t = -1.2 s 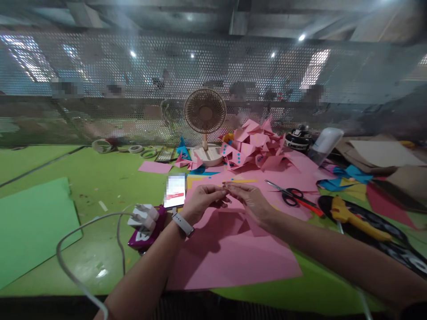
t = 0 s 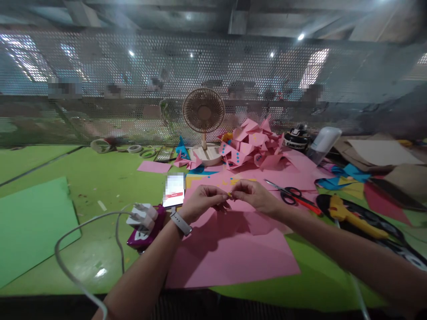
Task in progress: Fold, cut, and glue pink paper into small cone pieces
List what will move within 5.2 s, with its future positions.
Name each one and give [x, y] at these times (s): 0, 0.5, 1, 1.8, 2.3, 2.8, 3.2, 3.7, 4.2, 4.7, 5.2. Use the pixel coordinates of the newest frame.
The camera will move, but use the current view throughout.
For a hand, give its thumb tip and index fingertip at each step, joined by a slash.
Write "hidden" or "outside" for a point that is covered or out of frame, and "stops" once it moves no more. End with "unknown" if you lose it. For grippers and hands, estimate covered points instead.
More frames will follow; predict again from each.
folded pink paper piece: [229, 220] [229, 220] [228, 214] [227, 211] [229, 211] [229, 211] [232, 213] [234, 213] [234, 209] [237, 201] [239, 195]
tiny yellow paper piece: [231, 195] [235, 205] [230, 215] [230, 210] hidden hidden hidden hidden hidden hidden [235, 191]
left hand: [230, 198]/[231, 201] [219, 227]/[226, 213] [231, 223]/[229, 220] [233, 216]/[226, 217] [234, 209]/[227, 215] [234, 211]/[226, 216] [233, 210]/[226, 214] [234, 208]/[229, 214] [234, 207]/[229, 212] [234, 209]/[234, 187] [232, 200]/[227, 183]
right hand: [232, 194]/[231, 196] [239, 203]/[238, 206] [234, 213]/[234, 215] [233, 208]/[232, 210] [235, 208]/[232, 208] [235, 210]/[234, 204] [235, 204]/[232, 197] [236, 203]/[232, 196] [236, 202]/[232, 196] [243, 194]/[237, 188] [250, 193]/[244, 180]

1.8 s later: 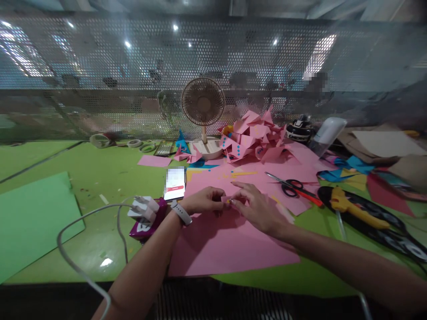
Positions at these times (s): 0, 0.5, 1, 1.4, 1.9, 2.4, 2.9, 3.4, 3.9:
folded pink paper piece: [227, 204] [229, 203] [229, 203] [232, 205] [234, 205] [234, 201] [237, 193] [239, 188] [231, 183]
tiny yellow paper piece: [230, 202] hidden hidden hidden hidden hidden hidden [235, 183] hidden
left hand: [232, 208]/[226, 209] [234, 201]/[227, 207] [233, 203]/[226, 208] [233, 202]/[226, 206] [233, 200]/[229, 206] [234, 199]/[229, 205] [234, 201]/[234, 180] [232, 192]/[227, 175] [220, 180]/[217, 172]
right hand: [233, 200]/[232, 202] [235, 200]/[232, 200] [235, 202]/[233, 196] [235, 196]/[232, 190] [236, 195]/[232, 189] [236, 195]/[232, 189] [243, 186]/[237, 180] [250, 185]/[244, 172] [344, 209]/[336, 194]

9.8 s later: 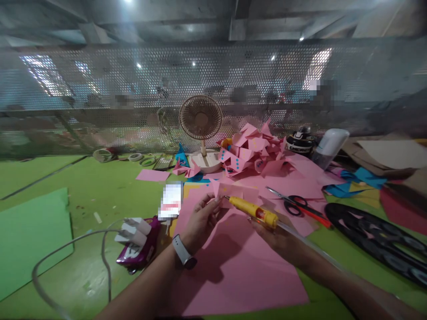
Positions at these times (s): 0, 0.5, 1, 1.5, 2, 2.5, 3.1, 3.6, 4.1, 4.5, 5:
yellow hot glue gun: hidden hidden hidden [328, 222] [338, 229] [339, 233] stops
folded pink paper piece: [225, 191] [225, 191] [221, 192] [220, 188] [212, 184] [205, 181] [203, 183] [207, 187] [214, 189] stops
left hand: [220, 200]/[218, 197] [220, 200]/[218, 197] [218, 198]/[215, 196] [213, 194]/[211, 192] [205, 189]/[202, 186] [199, 186]/[196, 185] [198, 186]/[194, 186] [203, 190]/[199, 189] [210, 194]/[207, 193] [213, 197]/[210, 195] [214, 199]/[209, 197]

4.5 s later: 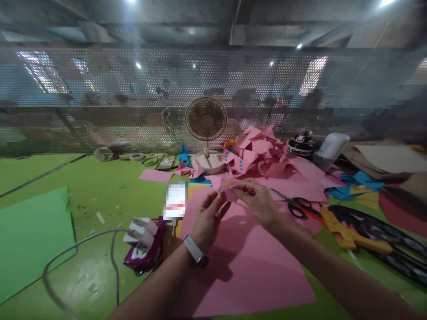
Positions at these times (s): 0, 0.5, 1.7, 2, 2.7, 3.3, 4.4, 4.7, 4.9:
yellow hot glue gun: [344, 233] [344, 233] [344, 233] [344, 233] [344, 233] [344, 233] [359, 210] [298, 196] [263, 199]
right hand: [233, 190]/[231, 188] [231, 193]/[231, 193] [232, 192]/[233, 194] [232, 191]/[237, 185] [236, 187]/[237, 192] [240, 184]/[238, 186] [363, 225]/[356, 208] [296, 208]/[292, 204] [261, 210]/[257, 211]

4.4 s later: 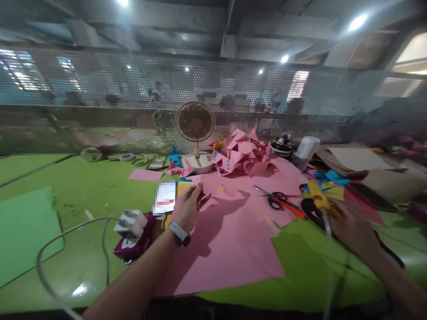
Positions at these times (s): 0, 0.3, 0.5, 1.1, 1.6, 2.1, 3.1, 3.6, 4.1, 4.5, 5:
yellow hot glue gun: [320, 199] [270, 188] [240, 190] [240, 198] stops
left hand: [202, 186]/[200, 189] [202, 187]/[201, 191] [202, 186]/[202, 190] [207, 188]/[206, 192] stops
right hand: [324, 211]/[320, 198] [269, 198]/[267, 196] [239, 200]/[237, 203] [238, 209]/[237, 212] [237, 209]/[235, 207] [239, 214]/[232, 208] [244, 215]/[234, 210] [242, 213]/[232, 204] [245, 218]/[236, 211] [245, 218]/[235, 211] [243, 213]/[236, 210]

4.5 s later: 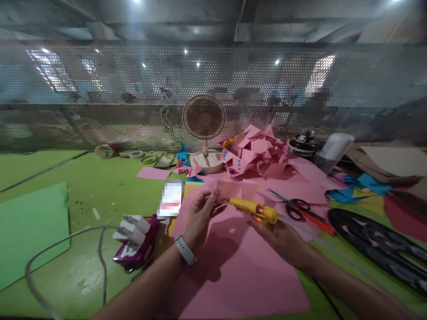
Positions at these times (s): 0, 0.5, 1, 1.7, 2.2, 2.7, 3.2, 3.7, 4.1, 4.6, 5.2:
yellow hot glue gun: [254, 210] [253, 210] [254, 210] [254, 210] [252, 212] [252, 212] [249, 223] [242, 225] [242, 224] [297, 202] [357, 232]
folded pink paper piece: [224, 192] [224, 192] [224, 191] [224, 192] [225, 194] [223, 194] [218, 194] [218, 196] [219, 195] [216, 189] [210, 186]
left hand: [218, 196]/[216, 196] [218, 196]/[217, 197] [218, 196]/[217, 197] [217, 196]/[218, 196] [218, 197]/[217, 198] [217, 196]/[216, 198] [213, 194]/[211, 197] [213, 194]/[215, 195] [215, 194]/[216, 195] [210, 190]/[210, 191] [205, 184]/[202, 184]
right hand: [259, 230]/[247, 220] [258, 226]/[248, 222] [257, 227]/[247, 220] [259, 227]/[248, 217] [258, 229]/[247, 221] [257, 226]/[247, 214] [252, 234]/[247, 219] [252, 231]/[244, 216] [253, 229]/[245, 215] [306, 214]/[300, 200] [363, 244]/[359, 228]

